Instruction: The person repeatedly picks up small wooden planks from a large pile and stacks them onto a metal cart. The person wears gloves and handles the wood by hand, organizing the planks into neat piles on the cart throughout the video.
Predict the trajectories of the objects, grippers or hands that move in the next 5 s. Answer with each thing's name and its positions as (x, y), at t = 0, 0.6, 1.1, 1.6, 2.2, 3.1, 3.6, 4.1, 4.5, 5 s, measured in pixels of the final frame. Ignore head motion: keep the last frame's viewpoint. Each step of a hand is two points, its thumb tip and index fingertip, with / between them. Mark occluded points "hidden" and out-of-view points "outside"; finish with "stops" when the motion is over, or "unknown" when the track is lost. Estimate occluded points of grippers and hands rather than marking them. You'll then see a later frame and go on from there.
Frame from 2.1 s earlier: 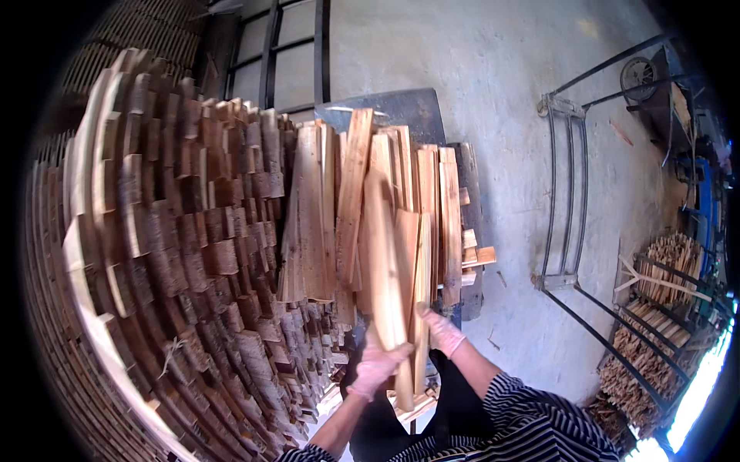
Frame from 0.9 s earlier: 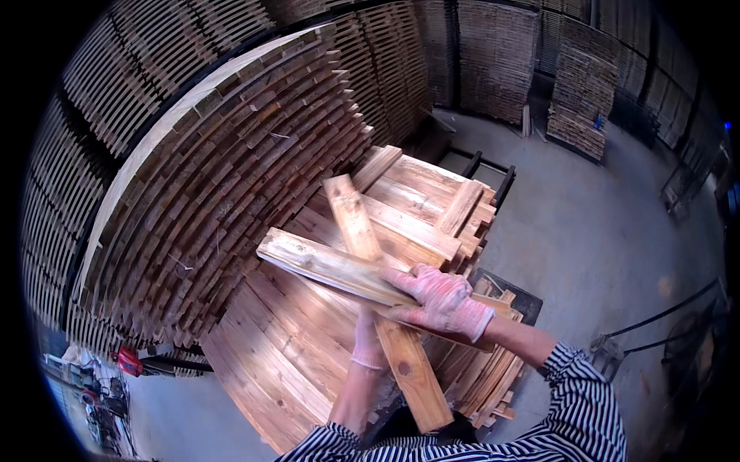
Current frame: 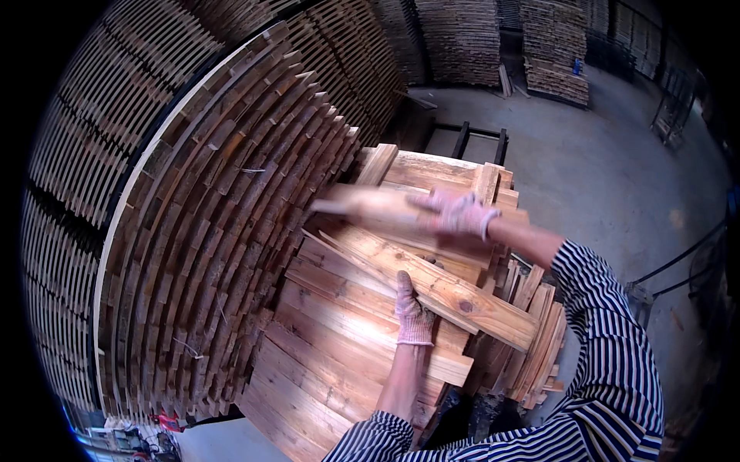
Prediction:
reddish wooden plank: (410, 210) (414, 168) (414, 168) (414, 168) (414, 168) (414, 168) hidden hidden hidden hidden
knotty wooden plank: (434, 285) (394, 226) (419, 181) (410, 181) (410, 181) (410, 181) hidden hidden hidden hidden
tapered wooden plank: (387, 277) (403, 255) (398, 246) (449, 204) (430, 165) (469, 174) hidden hidden hidden hidden
bunch of pale wooden planks: hidden hidden hidden hidden hidden hidden (494, 315) (494, 315) (506, 321) (523, 362)
left hand: (397, 276)/(417, 262) (401, 248)/(416, 242) (404, 241)/(412, 238) (465, 246)/(449, 216) (446, 243)/(420, 215) (434, 262)/(416, 235) (483, 378)/(470, 380) (449, 369)/(439, 365) (501, 374)/(491, 362) (514, 350)/(532, 354)
right hand: (415, 225)/(409, 203) (398, 248)/(397, 213) (408, 178)/(401, 173) (412, 217)/(394, 192) (404, 159)/(398, 155) (470, 301)/(495, 277) (510, 366)/(518, 364) (452, 339)/(466, 337) (486, 327)/(492, 326) (541, 398)/(532, 391)

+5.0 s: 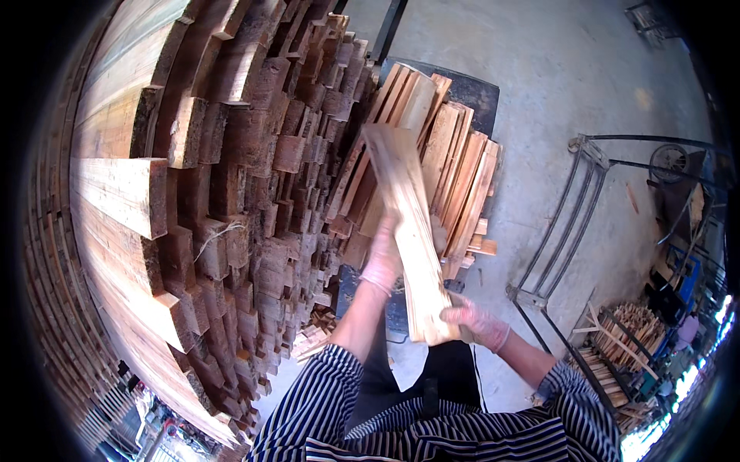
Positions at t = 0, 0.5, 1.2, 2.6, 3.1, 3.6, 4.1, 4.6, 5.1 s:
bunch of pale wooden planks: (410, 231) (438, 232) (437, 213) hidden hidden (122, 124) (130, 110) (131, 104) (119, 82)
bunch of tan wooden planks: (399, 110) (403, 148) (411, 216) hidden hidden (151, 379) (169, 380) (164, 382) (160, 372)
left hand: (390, 212)/(430, 216) (404, 206)/(358, 184) (405, 251)/(403, 251) unknown
right hand: (440, 307)/(432, 281) (428, 259)/(418, 257) (425, 253)/(422, 247) unknown

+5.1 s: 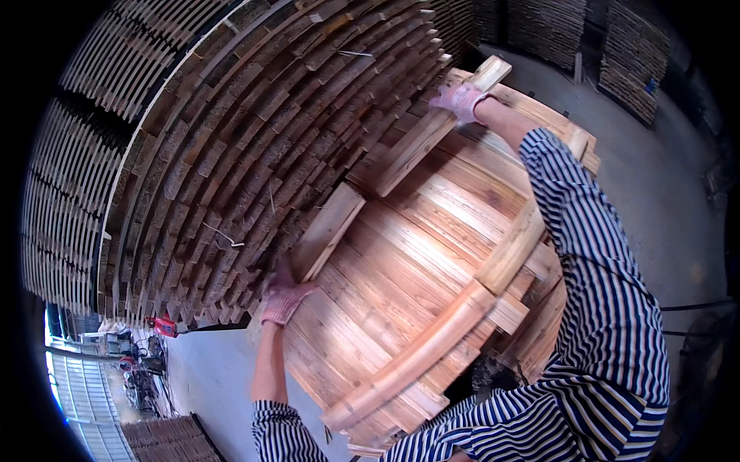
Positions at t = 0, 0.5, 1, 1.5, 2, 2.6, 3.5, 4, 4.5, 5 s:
narrow pale wooden plank: (437, 125) (418, 133) (438, 119) stops
narrow tan wooden plank: (312, 248) (323, 248) (336, 234) (341, 245) stops
bunch of wide wooden planks: hidden hidden hidden (531, 277) (531, 277) (530, 275) (542, 303) (539, 338) (566, 334) (224, 306)
bunch of reddish wooden planks: hidden hidden hidden hidden hidden hidden (544, 308) (536, 350) (594, 301) (396, 115)
left hand: (313, 287)/(286, 251) (321, 287)/(299, 257) (327, 274)/(304, 249) (305, 339)/(288, 346) (512, 382)/(503, 367) (481, 308)/(474, 310) (524, 326)/(512, 325) (528, 359)/(516, 349) (574, 385)/(545, 347) (384, 393)/(281, 318)
right hand: (462, 115)/(433, 107) (416, 133)/(404, 129) (433, 131)/(403, 114) (600, 281)/(614, 259) (522, 353)/(528, 343) (506, 281)/(526, 287) (539, 323)/(545, 314) (530, 369)/(528, 360) (581, 369)/(579, 338) (421, 317)/(393, 237)

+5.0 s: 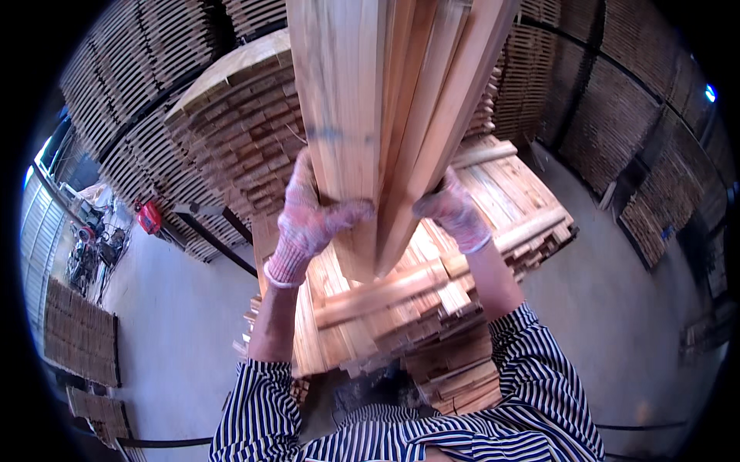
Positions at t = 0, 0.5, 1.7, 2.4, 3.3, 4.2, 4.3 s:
bunch of wide wooden planks: (345, 115) (325, 168) (267, 295) (287, 287) (293, 284) (305, 276) (305, 276)
bunch of reddish wooden planks: (439, 104) (379, 163) (417, 234) (417, 234) (417, 234) (417, 234) (424, 229)
left hand: (373, 211)/(339, 157) (340, 201)/(330, 185) (279, 279)/(248, 274) (280, 269)/(258, 261) (272, 274)/(252, 263) stops
right hand: (402, 213)/(406, 170) (370, 208)/(367, 190) (323, 271)/(329, 237) (313, 261)/(326, 247) (331, 248)/(346, 239) (362, 232)/(373, 218) (366, 226)/(379, 209)

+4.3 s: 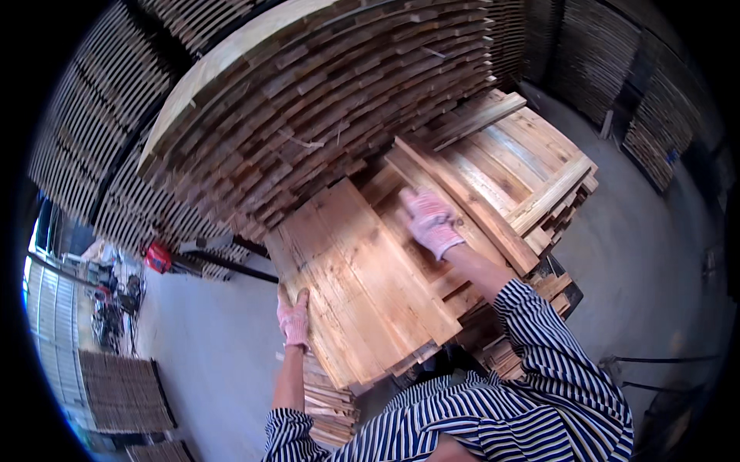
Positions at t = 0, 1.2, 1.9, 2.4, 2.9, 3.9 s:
bunch of reddish wooden planks: (462, 208) (415, 248) stops
long orange-brown wooden planks: hidden hidden (547, 302) (547, 302) (522, 302) (516, 314)
left hand: (305, 292)/(280, 283) (295, 295)/(294, 307) (300, 284)/(279, 284) (501, 365)/(504, 342) (500, 329)/(492, 307) (501, 339)/(495, 323)
right hand: (400, 217)/(407, 194) (470, 186)/(473, 165) (401, 222)/(409, 210) (477, 357)/(480, 355) (505, 370)/(507, 369) (521, 345)/(523, 349)

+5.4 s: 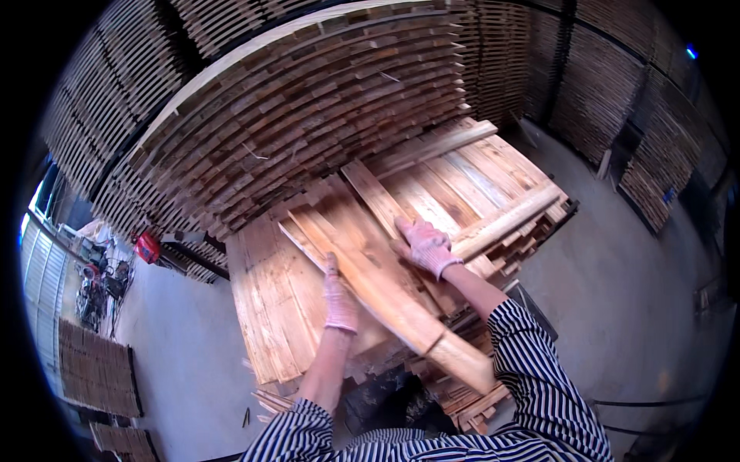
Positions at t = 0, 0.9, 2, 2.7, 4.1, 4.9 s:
light wooden plank: (393, 225) (369, 208) (369, 208) hidden hidden hidden
long orange-brown wooden planks: (382, 298) (394, 262) (431, 244) stops
thick pale wooden planks: hidden hidden (497, 364) (497, 364) (494, 374) (492, 387)
slim wooden planks: hidden hidden (484, 350) (484, 350) (472, 352) (487, 377)
left hand: (330, 253)/(345, 248) (345, 231)/(373, 230) (434, 394)/(435, 395) (458, 323)/(455, 316) (452, 371)/(449, 351) (472, 420)/(467, 388)
right hand: (395, 243)/(407, 230) (403, 227)/(399, 205) (409, 359)/(400, 355) (457, 408)/(456, 408) (473, 379)/(499, 385) (467, 407)/(460, 403)

